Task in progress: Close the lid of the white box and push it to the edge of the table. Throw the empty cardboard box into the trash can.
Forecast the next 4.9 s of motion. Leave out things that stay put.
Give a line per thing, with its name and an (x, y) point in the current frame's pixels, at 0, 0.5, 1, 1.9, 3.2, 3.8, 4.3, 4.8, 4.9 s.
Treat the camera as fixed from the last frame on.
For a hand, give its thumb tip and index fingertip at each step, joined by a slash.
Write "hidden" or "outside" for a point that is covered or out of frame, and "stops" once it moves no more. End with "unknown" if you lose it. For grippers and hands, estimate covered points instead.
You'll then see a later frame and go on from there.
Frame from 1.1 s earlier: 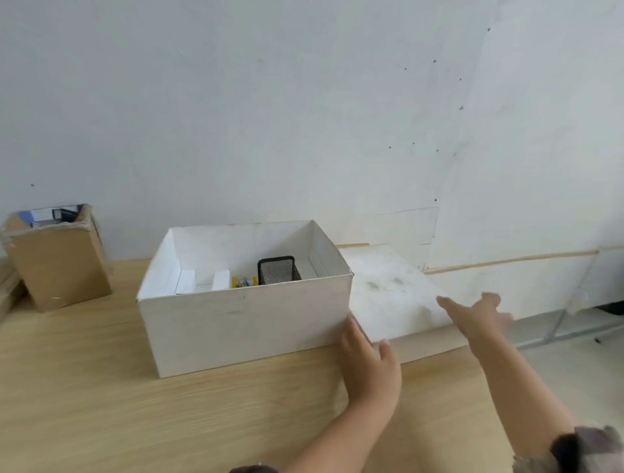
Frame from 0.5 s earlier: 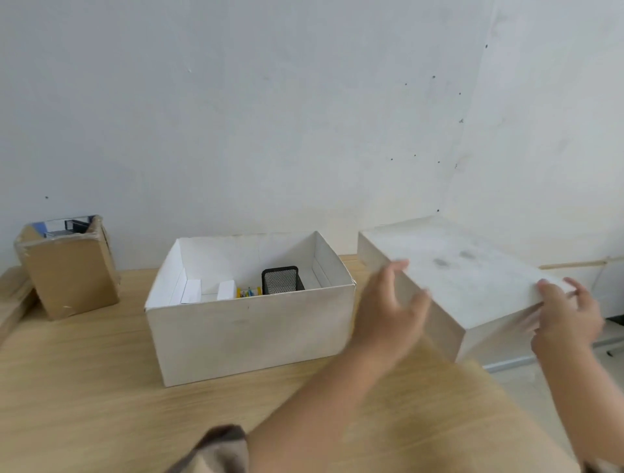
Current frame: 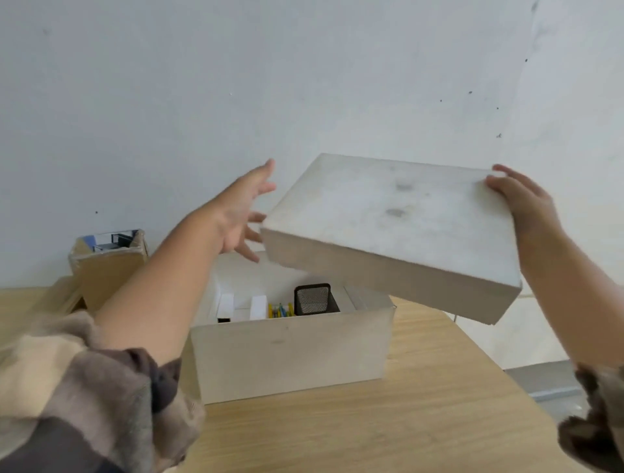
white box lid: (395, 224) (308, 244) (299, 257) (296, 269) (361, 264) (343, 255) stops
white storage box: (293, 341) (293, 341) (293, 341) (293, 341) (370, 312) (326, 279) stops
open brown cardboard box: (109, 268) (109, 268) (109, 268) (109, 268) (109, 268) (109, 268) (109, 268) (122, 273) (126, 274)
long flat cardboard box: (54, 300) (54, 300) (54, 300) (54, 300) (54, 300) (54, 300) (54, 300) (48, 311) (45, 312)
left hand: (279, 168)/(285, 191) (231, 237)/(233, 245) (224, 241)/(223, 259) (223, 250)/(221, 262) (302, 242)/(290, 239) (288, 227)/(266, 224) (65, 298)/(19, 273) (53, 349)/(38, 330) (45, 346)/(30, 328)
right hand: (486, 177)/(489, 165) (373, 209)/(357, 219) (360, 229)/(349, 226) (354, 231)/(340, 229) (417, 238)/(415, 240) (403, 220)/(407, 219) (164, 232)/(162, 207) (133, 264)/(140, 254) (140, 270)/(147, 262)

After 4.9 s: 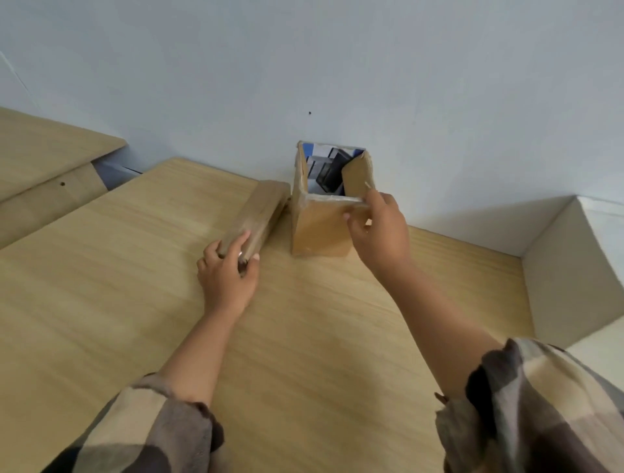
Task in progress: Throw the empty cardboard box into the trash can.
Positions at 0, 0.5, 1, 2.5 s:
open brown cardboard box: (329, 203) (259, 349) outside outside
long flat cardboard box: (257, 220) (120, 341) outside outside
left hand: (254, 255)/(245, 232) (101, 404)/(94, 356) outside outside
right hand: (351, 210)/(358, 200) (296, 448)/(317, 451) outside outside

